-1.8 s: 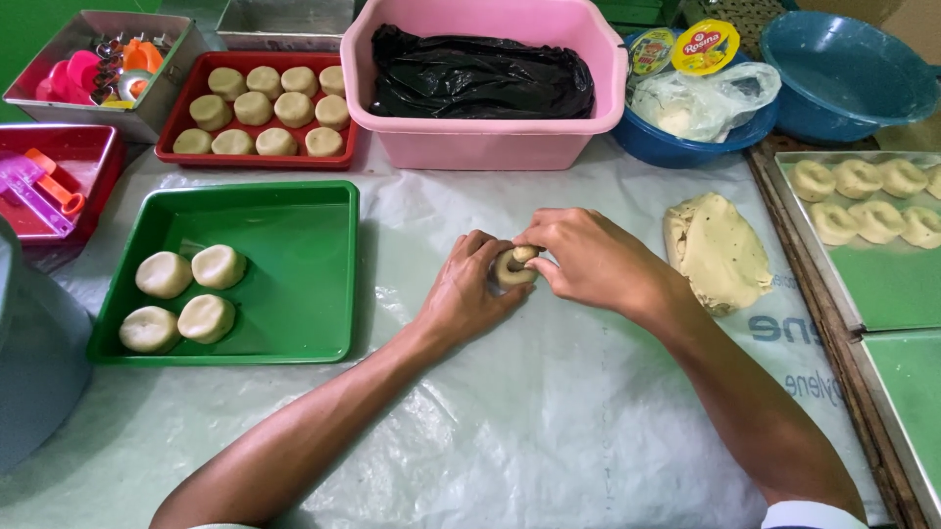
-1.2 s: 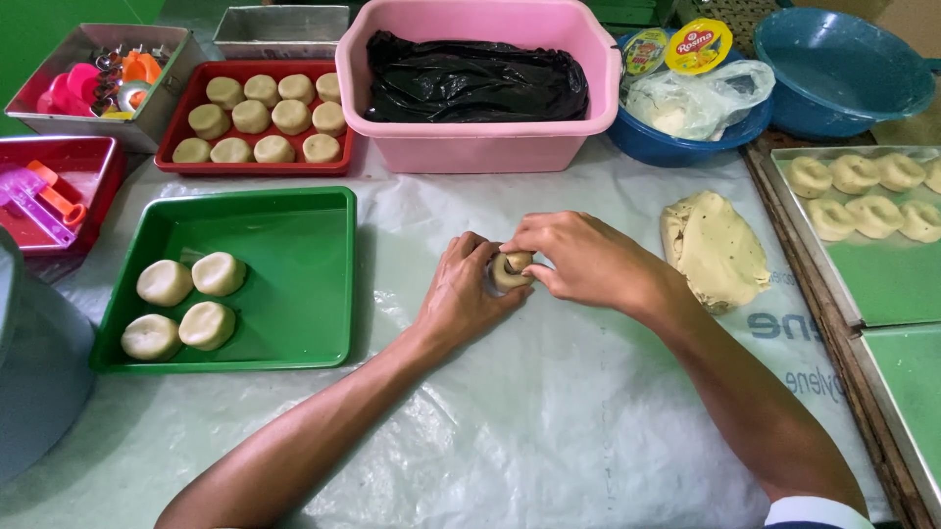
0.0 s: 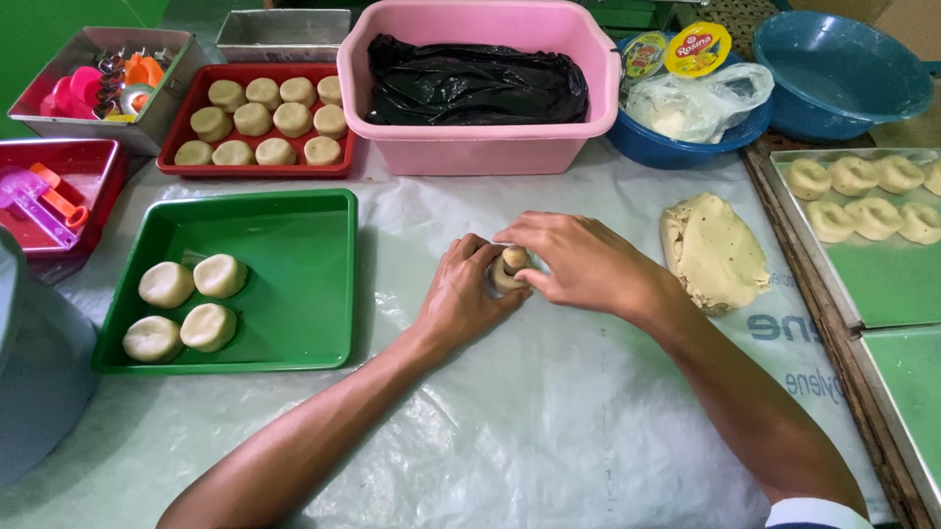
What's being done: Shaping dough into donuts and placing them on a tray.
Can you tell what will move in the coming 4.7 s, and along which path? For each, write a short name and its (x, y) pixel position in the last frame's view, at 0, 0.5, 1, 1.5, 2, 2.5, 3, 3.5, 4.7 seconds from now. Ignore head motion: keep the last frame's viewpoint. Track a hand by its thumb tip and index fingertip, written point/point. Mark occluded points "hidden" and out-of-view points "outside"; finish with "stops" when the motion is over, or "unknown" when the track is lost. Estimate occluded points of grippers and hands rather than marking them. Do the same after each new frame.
metal piping nozzle plugged with dough: (513, 260) (518, 259) (516, 265) (513, 266) (525, 248) (548, 231) (553, 227) (560, 223) (564, 286)
left hand: (522, 297)/(507, 259) (522, 297)/(509, 255) (521, 298)/(506, 259) (520, 296)/(509, 256) (526, 299)/(502, 219) (524, 298)/(533, 244) (522, 303)/(525, 260) stops
right hand: (518, 274)/(513, 252) (517, 267)/(530, 262) (523, 275)/(526, 265) (521, 278)/(525, 269) (526, 258)/(531, 240) (555, 242)/(557, 218) (556, 241)/(560, 216) (563, 236)/(570, 213) (568, 271)/(585, 275)

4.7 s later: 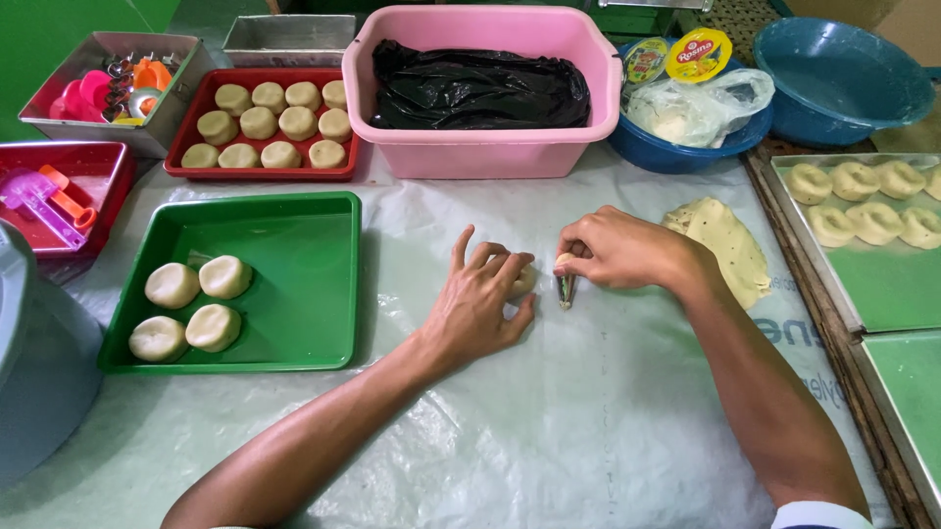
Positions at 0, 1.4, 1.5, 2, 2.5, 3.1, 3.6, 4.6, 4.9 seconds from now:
pale dough round: (519, 278) (515, 242) (512, 239) (497, 227) (497, 227) (497, 226) (496, 229) (504, 240) (506, 241)
left hand: (526, 297)/(530, 258) (502, 248)/(496, 218) (493, 239)/(491, 214) (489, 234)/(475, 191) (482, 231)/(470, 191) (486, 239)/(471, 197) (487, 231)/(480, 216) (497, 242)/(499, 234) (497, 244)/(492, 229)
right hand: (570, 270)/(587, 274) (525, 241)/(523, 223) (523, 229)/(519, 217) (511, 225)/(501, 232) (513, 215)/(502, 221) (511, 217)/(504, 215) (519, 210)/(507, 213) stops

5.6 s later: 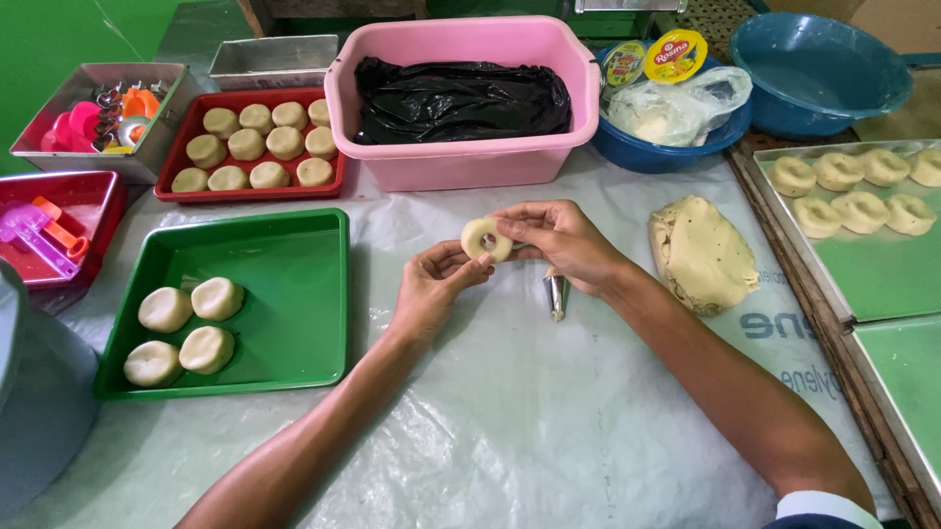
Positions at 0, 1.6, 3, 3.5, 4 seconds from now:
pale dough round: (487, 241) (723, 145) outside outside outside
left hand: (491, 260)/(480, 248) (522, 300)/(517, 259) unknown
right hand: (498, 221)/(491, 220) (690, 135)/(676, 123) outside outside (670, 158)/(663, 156)

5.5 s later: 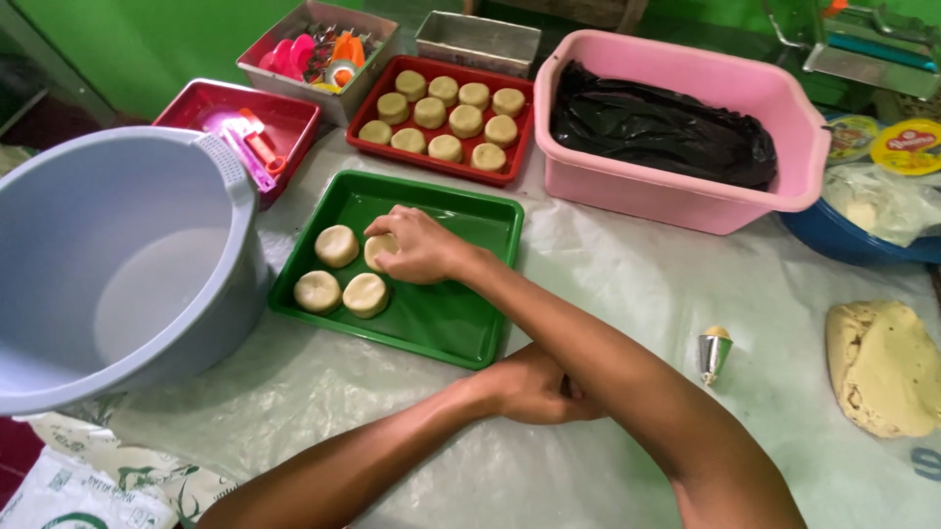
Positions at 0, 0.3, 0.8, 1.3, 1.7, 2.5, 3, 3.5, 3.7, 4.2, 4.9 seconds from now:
metal piping nozzle plugged with dough: (713, 354) (713, 354) (713, 354) (713, 354) (713, 354) (716, 302) (694, 299) (674, 302) (669, 304) stops
pale dough round: (382, 251) (395, 265) (618, 264) (667, 291) (657, 294) (667, 317) (662, 319) stops
left hand: (599, 410)/(568, 409) (604, 403)/(583, 406) (604, 353)/(612, 337) (670, 286)/(655, 271) (658, 292)/(641, 279) (668, 349)/(668, 302) (662, 353)/(662, 302) (663, 351)/(654, 297) (661, 352)/(654, 304) (661, 351)/(654, 304) (660, 327)/(656, 308)
right hand: (379, 262)/(370, 239) (393, 274)/(388, 254) (617, 262)/(607, 231) (675, 295)/(672, 260) (733, 312)/(732, 297) (732, 313)/(738, 284) (716, 308)/(716, 283) (700, 311)/(693, 288) (697, 314)/(690, 291) (696, 309)/(688, 294) (684, 312)/(681, 300)

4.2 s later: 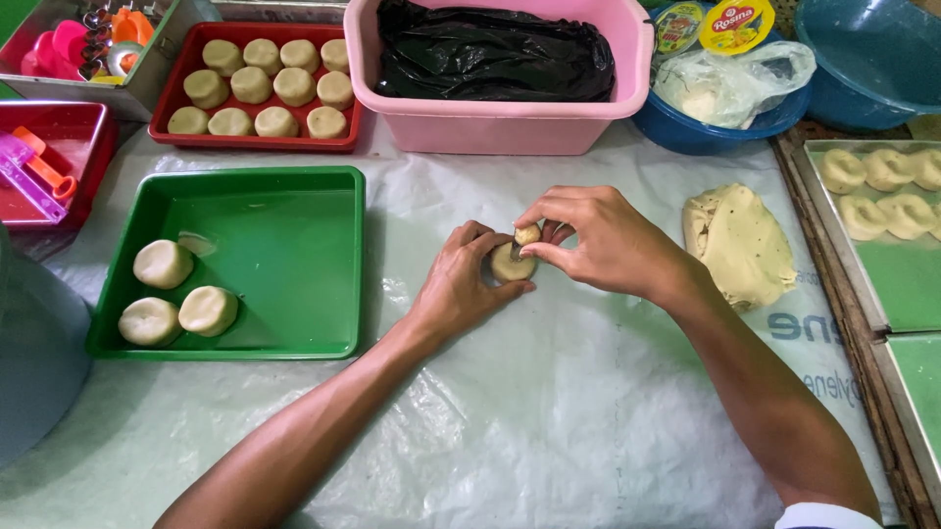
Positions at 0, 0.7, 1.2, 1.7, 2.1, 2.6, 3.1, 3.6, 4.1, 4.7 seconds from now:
left hand: (525, 292)/(513, 246) (518, 268)/(512, 250) (526, 291)/(513, 233) stops
right hand: (532, 245)/(522, 232) (521, 251)/(519, 239) (517, 249)/(515, 237) (521, 256)/(519, 247) (532, 260)/(519, 257) (526, 259)/(524, 254) (519, 252)/(527, 240) (536, 261)/(530, 256) (511, 261)/(527, 239) (515, 264)/(520, 244)

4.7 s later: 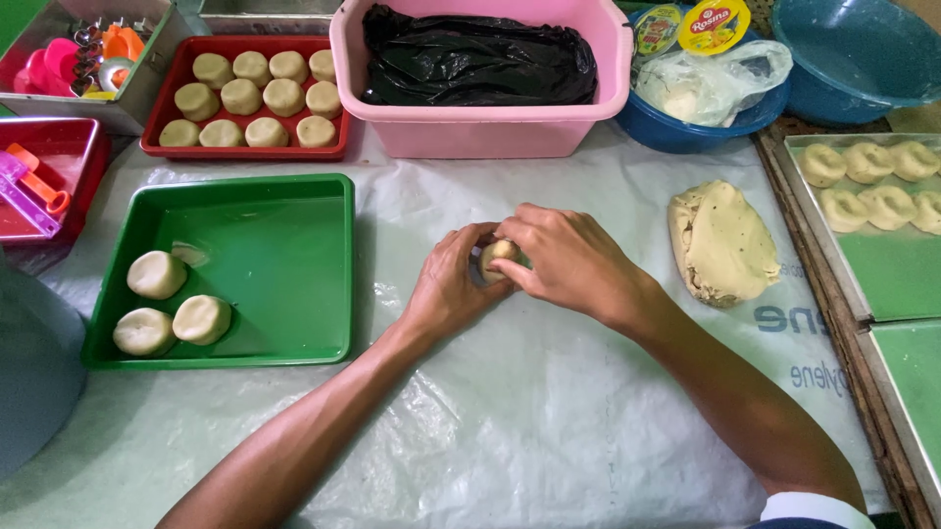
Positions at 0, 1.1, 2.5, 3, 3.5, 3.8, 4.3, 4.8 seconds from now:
metal piping nozzle plugged with dough: (504, 251) (504, 256) (510, 247) (538, 216) (546, 216) (556, 213) (566, 261) (559, 279)
left hand: (513, 287)/(502, 230) (519, 288)/(503, 229) (518, 289)/(503, 227) (517, 294)/(515, 239) (517, 289)/(520, 239) (517, 290)/(523, 236) (520, 288)/(523, 242) (503, 259)/(484, 250)
right hand: (501, 264)/(506, 244) (510, 263)/(499, 251) (508, 258)/(522, 243) (544, 227)/(552, 212) (548, 225)/(559, 213) (559, 222)/(570, 215) (572, 250)/(575, 255) (537, 252)/(538, 236)

